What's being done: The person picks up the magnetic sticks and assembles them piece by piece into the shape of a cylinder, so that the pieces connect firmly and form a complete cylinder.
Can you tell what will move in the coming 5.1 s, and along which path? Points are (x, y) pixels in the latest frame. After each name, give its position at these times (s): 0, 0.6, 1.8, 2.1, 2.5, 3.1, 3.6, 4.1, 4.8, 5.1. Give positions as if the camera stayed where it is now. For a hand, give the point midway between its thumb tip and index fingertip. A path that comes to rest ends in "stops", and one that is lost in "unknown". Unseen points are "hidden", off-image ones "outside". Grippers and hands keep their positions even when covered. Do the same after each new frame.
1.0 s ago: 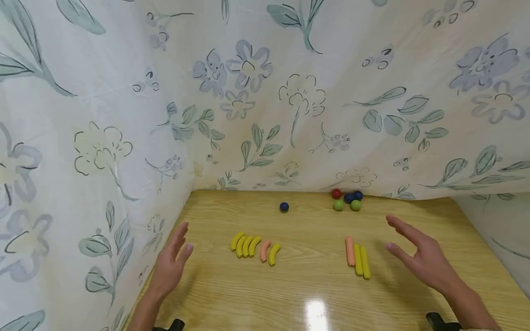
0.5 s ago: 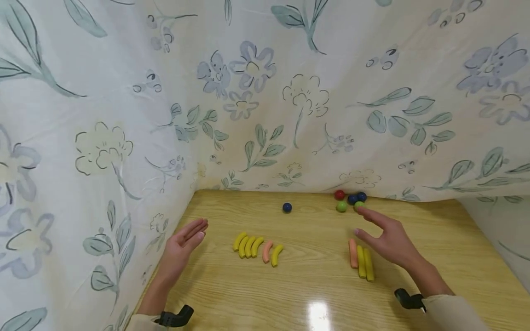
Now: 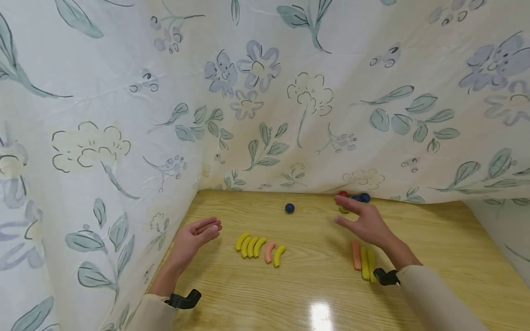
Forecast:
blue magnetic ball: (290, 209) (290, 209) (290, 209) (289, 205) (290, 204) (313, 212) (347, 227) (362, 243) (335, 258) (326, 260)
curved yellow magnetic stick: (241, 240) (241, 240) (243, 237) (239, 239) (236, 237) (224, 237) (232, 238) (254, 260) (296, 277) (309, 277)
left hand: (218, 225) (231, 226) (243, 241) (237, 244) (234, 242) (223, 241) (231, 244) (256, 263) (300, 282) (312, 283)
right hand: (337, 209) (317, 197) (295, 204) (292, 204) (292, 204) (316, 211) (349, 228) (364, 243) (336, 259) (327, 261)

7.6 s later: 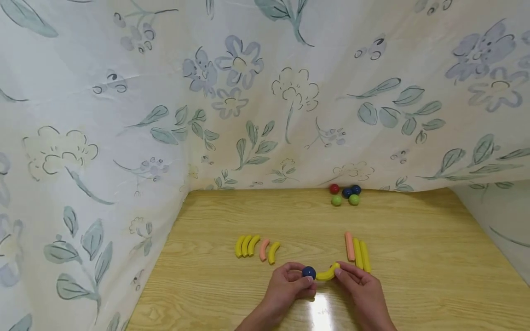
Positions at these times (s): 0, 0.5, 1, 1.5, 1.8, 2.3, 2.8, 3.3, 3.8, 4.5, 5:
blue magnetic ball: (309, 273) (311, 277) (314, 280) stops
curved yellow magnetic stick: (238, 246) (238, 246) (238, 246) (238, 246) (238, 246) (238, 246) (238, 246) (238, 246) (240, 246) (236, 243) (277, 267)
left hand: (312, 275) (315, 280) (316, 283) (285, 272) (245, 265) (204, 253) (215, 243) (232, 242) (241, 244) (238, 240) (279, 262)

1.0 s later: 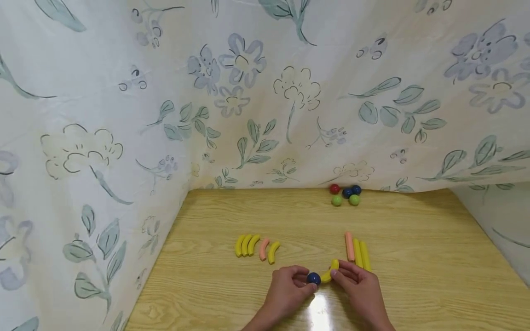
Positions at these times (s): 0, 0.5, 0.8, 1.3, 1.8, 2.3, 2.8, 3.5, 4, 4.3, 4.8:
curved yellow magnetic stick: (238, 245) (238, 245) (238, 245) (238, 245) (238, 245) (238, 245) (239, 246) (236, 242) (277, 266) (292, 274) (299, 276)
left hand: (316, 283) (285, 272) (245, 264) (203, 252) (214, 242) (231, 241) (241, 244) (238, 239) (278, 262) (293, 271) (299, 271)

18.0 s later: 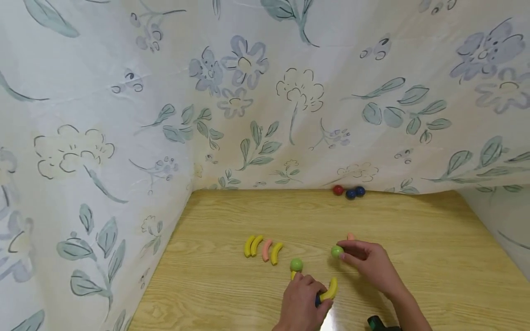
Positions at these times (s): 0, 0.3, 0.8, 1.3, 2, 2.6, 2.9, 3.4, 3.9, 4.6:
blue magnetic ball: (318, 299) (318, 298) (310, 296) (317, 303) (335, 300) (339, 296) stops
curved yellow magnetic stick: (331, 291) (331, 288) (328, 291) (330, 292) (334, 276) stops
curved yellow magnetic stick: (293, 275) (293, 274) (297, 285) (302, 297) (316, 305) (324, 306) stops
green magnetic ball: (296, 265) (296, 265) (293, 265) (294, 272) (301, 286) (306, 293) (306, 293) (308, 296) stops
green magnetic ball: (337, 252) (328, 265) (327, 269) (327, 269) (321, 264) (317, 264) stops
left hand: (333, 299) (332, 296) (321, 283) (299, 272) (305, 288) (311, 296) (312, 297) (308, 295) (238, 263) (231, 243)
right hand: (341, 249) (332, 263) (329, 266) (337, 271) (337, 282) (339, 277) (337, 278) (339, 288) (340, 292) (340, 295)

